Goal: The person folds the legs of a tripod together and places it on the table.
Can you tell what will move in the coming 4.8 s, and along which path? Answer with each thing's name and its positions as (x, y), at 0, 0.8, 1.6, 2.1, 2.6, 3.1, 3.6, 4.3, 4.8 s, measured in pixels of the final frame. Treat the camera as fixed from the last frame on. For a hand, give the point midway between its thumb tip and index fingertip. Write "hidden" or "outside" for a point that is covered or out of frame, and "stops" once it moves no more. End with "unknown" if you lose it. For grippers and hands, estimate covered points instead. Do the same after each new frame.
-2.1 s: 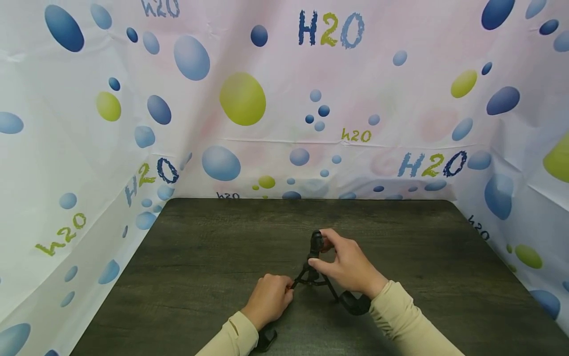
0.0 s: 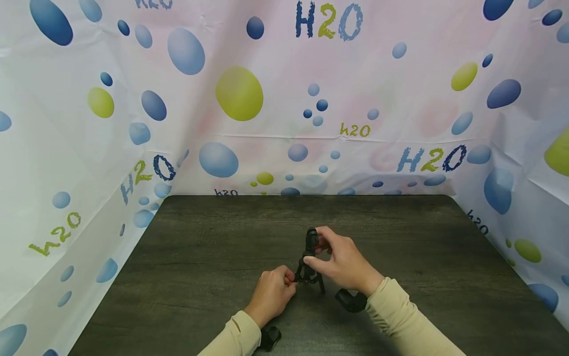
right hand: (307, 247) (307, 248) (307, 247) (306, 248) (307, 249) (309, 246) (320, 252) (323, 283) (322, 281)

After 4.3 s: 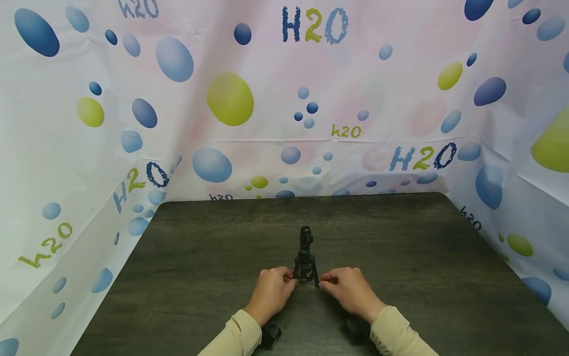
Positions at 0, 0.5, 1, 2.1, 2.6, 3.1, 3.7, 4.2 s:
right hand: (318, 285) (316, 283) (316, 282) (315, 282) (313, 282) (312, 286) (303, 291) (297, 293)

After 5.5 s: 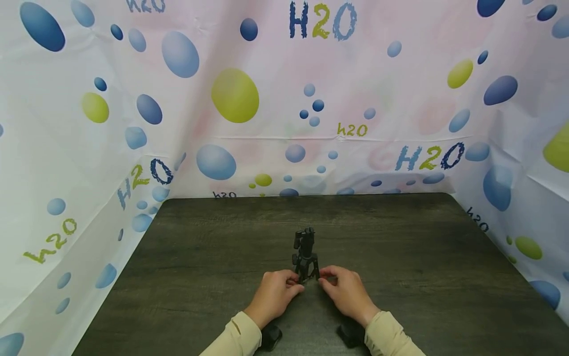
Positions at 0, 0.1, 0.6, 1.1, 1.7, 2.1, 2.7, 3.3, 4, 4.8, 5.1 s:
left hand: (303, 287) (302, 286) (298, 282) (298, 282) (297, 281) (296, 280) (295, 276) (293, 266) (305, 234) (305, 234) (296, 229)
right hand: (317, 278) (317, 279) (315, 284) (315, 283) (314, 285) (312, 287) (308, 290) (309, 288) (310, 262) stops

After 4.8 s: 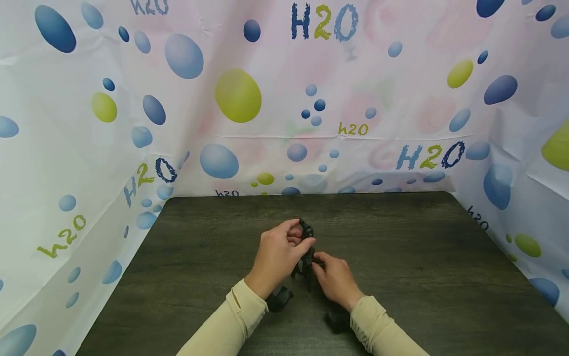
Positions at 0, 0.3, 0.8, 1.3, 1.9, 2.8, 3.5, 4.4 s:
left hand: (307, 231) (298, 226) (284, 228) (276, 238) (275, 250) (275, 254) (274, 256) (273, 260)
right hand: (311, 261) (314, 257) (327, 252) (329, 255) (329, 260) (328, 261) stops

